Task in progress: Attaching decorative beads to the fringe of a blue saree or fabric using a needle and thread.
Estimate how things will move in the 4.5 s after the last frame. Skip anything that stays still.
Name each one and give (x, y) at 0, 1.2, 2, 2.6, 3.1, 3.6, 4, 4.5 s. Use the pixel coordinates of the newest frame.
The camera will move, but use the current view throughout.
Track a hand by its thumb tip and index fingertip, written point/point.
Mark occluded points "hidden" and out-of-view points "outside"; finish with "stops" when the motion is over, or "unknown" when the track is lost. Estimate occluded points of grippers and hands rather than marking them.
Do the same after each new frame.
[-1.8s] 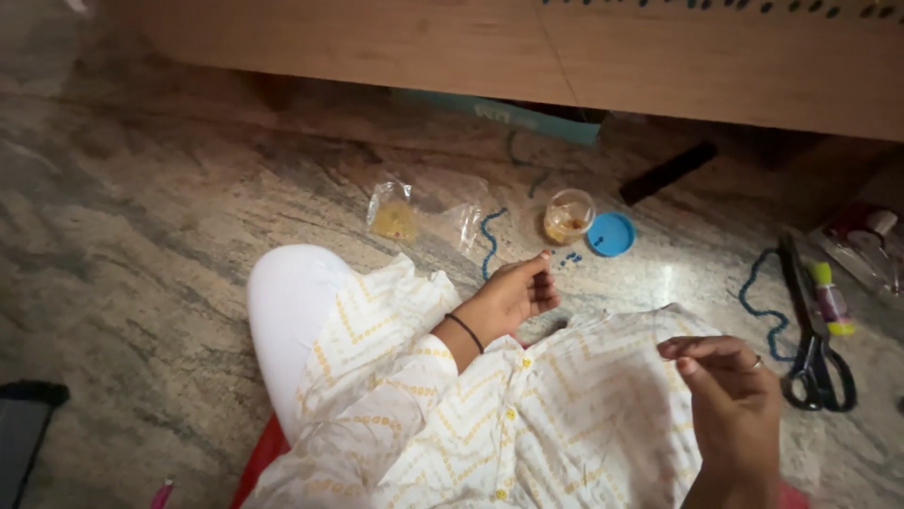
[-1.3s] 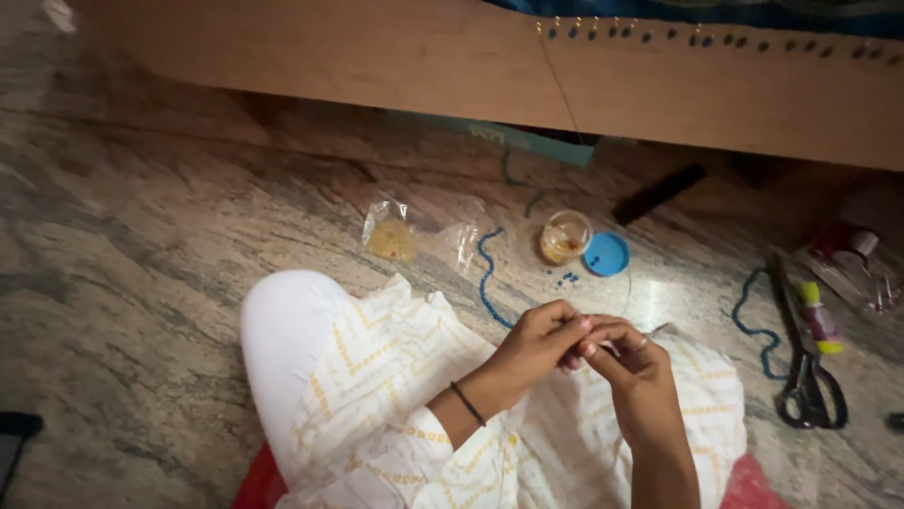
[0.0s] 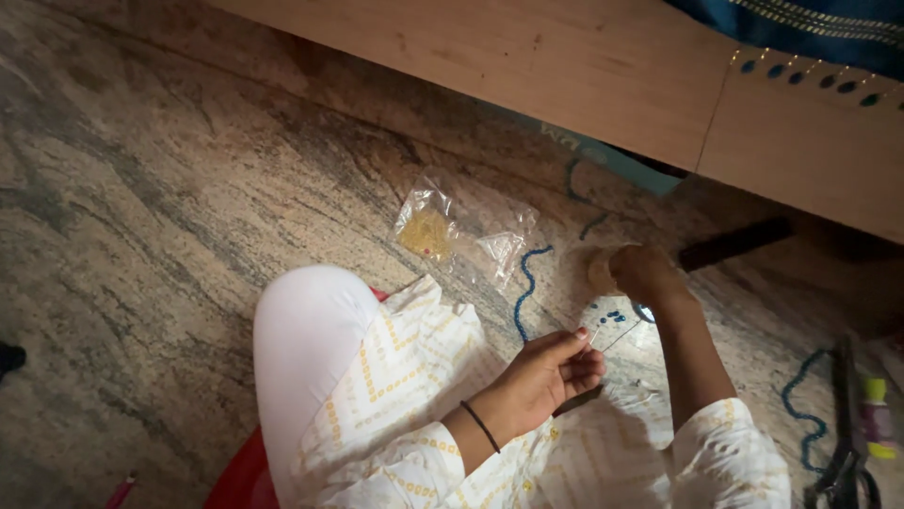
thin sewing needle with thread: (599, 341) hidden hidden hidden hidden hidden hidden (705, 441)
left hand: (578, 333)/(580, 347) (598, 350)/(601, 360) (699, 479)/(704, 486) (704, 489)/(713, 494) (700, 482)/(707, 490) (693, 468)/(699, 480) (689, 449)/(698, 466) (671, 419)/(692, 422)
right hand: (623, 276)/(624, 277) (637, 276)/(642, 267) (766, 453)/(738, 424) (764, 464)/(726, 431) (747, 446)/(727, 418) (738, 440)/(720, 416) (736, 449)/(697, 398) (763, 461)/(765, 451)

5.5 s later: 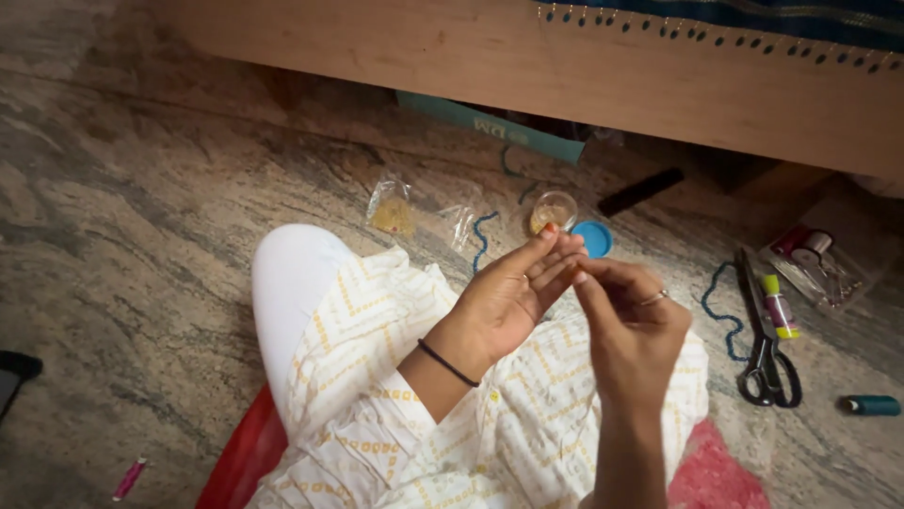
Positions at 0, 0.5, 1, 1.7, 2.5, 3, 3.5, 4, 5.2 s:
thin sewing needle with thread: (569, 259) (559, 252) (558, 255) (560, 261) (553, 267) (555, 265) (532, 291) (579, 329) (616, 315)
left hand: (544, 234)/(561, 238) (544, 235)/(561, 235) (544, 238)/(563, 240) (547, 243)/(565, 246) (536, 244)/(555, 250) (537, 252)/(554, 257) (532, 259)/(539, 271) (579, 300)/(589, 309) (588, 292)/(594, 301)
right hand: (581, 276)/(587, 264) (564, 273)/(573, 270) (565, 277)/(573, 272) (567, 283)/(574, 278) (561, 280)/(568, 274) (564, 274)/(573, 250) (628, 289)/(632, 284) (599, 335)/(612, 322) (626, 329)/(639, 320)

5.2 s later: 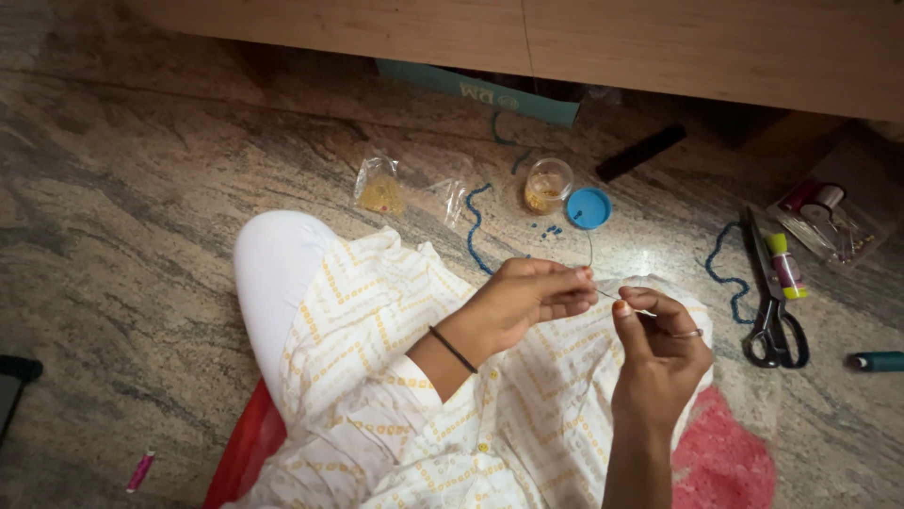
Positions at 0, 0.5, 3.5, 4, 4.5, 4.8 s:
thin sewing needle with thread: (609, 294) (640, 292) hidden hidden hidden hidden
left hand: (578, 271)/(586, 280) (567, 260)/(583, 274) (464, 68)/(473, 72) (490, 191)/(494, 196) (504, 209)/(513, 215) (505, 214)/(512, 221)
right hand: (620, 309)/(633, 298) (652, 311)/(663, 303) unknown

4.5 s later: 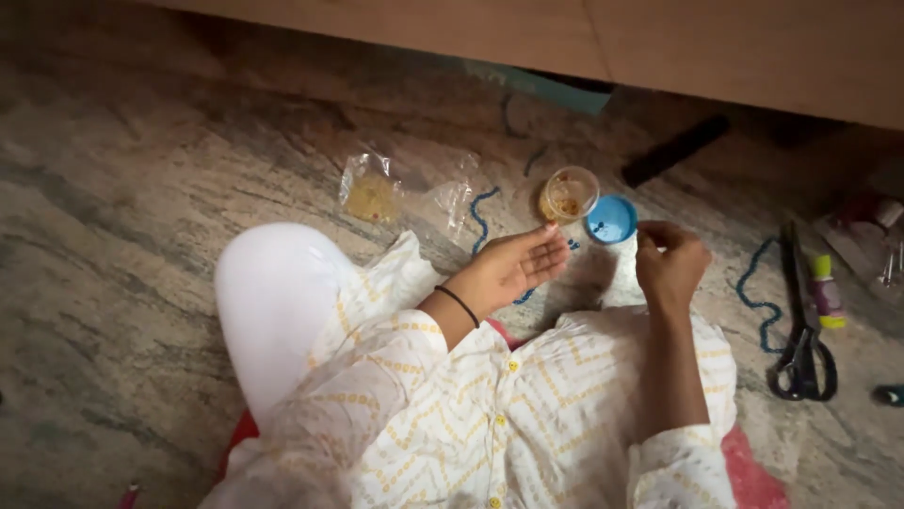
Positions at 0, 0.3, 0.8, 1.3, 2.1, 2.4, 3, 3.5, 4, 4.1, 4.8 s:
thin sewing needle with thread: hidden hidden hidden hidden hidden (653, 327) (648, 348) (658, 339) (662, 345) (660, 344) (643, 324)
small blue bead: hidden hidden hidden hidden hidden (640, 316) (638, 337) (643, 313) (648, 314) (646, 315) (644, 329)
left hand: (545, 229)/(554, 235) (543, 231)/(550, 238) (534, 211)/(539, 215) (546, 220)/(550, 223) (620, 283)/(629, 287) (620, 300)/(630, 306) (618, 324)/(626, 325) (621, 302)/(630, 300) (625, 302)/(634, 301) (627, 302)/(636, 301) (612, 281)/(635, 287)
right hand: (646, 235)/(642, 224) (612, 235)/(602, 227) (566, 239)/(570, 233) (605, 235)/(609, 235) (652, 308)/(651, 291) (664, 334)/(661, 316) (661, 352)/(660, 334) (677, 363)/(687, 357) (675, 368)/(680, 363) (673, 365)/(679, 361) (651, 350)/(664, 335)

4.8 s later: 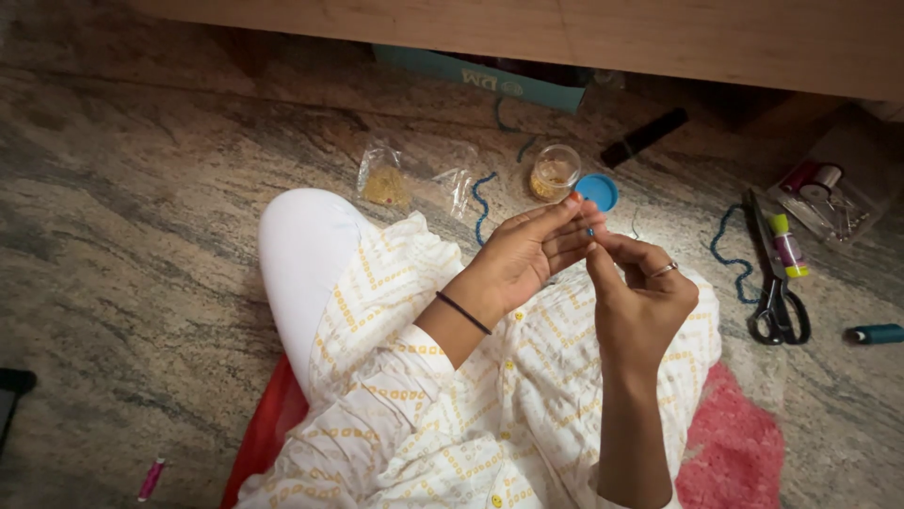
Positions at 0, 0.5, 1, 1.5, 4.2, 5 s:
thin sewing needle with thread: (589, 229) (582, 219) (585, 223) hidden hidden (554, 60)
small blue bead: (590, 233) (585, 228) (586, 228) hidden outside (554, 2)
left hand: (565, 201)/(584, 208) (565, 202)/(584, 206) (563, 201)/(584, 210) (571, 217)/(583, 214) (548, 40)/(556, 36) (546, 44)/(552, 34)
right hand: (596, 249)/(606, 236) (593, 241)/(601, 232) (590, 241)/(600, 233) (591, 233)/(606, 226) (547, 365)/(542, 380) (559, 74)/(562, 65)

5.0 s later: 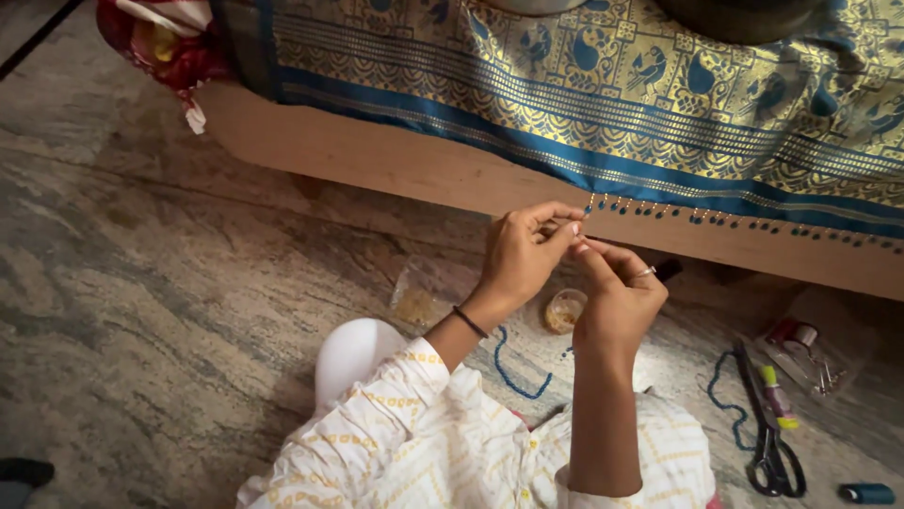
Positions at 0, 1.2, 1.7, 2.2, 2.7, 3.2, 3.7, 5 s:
left hand: (575, 224)/(580, 215) (573, 228)/(578, 222) (577, 233)/(582, 227) (577, 235)/(583, 228) (573, 233)/(580, 225) (577, 230)/(579, 221) (589, 205)/(593, 211) (594, 208)/(593, 205)
right hand: (585, 247)/(588, 241) (587, 235)/(591, 229) (591, 240)/(594, 234) (589, 246)/(594, 241) (592, 238)/(593, 232) (589, 233)/(591, 229) (588, 231)/(589, 225) (880, 152)/(874, 158)

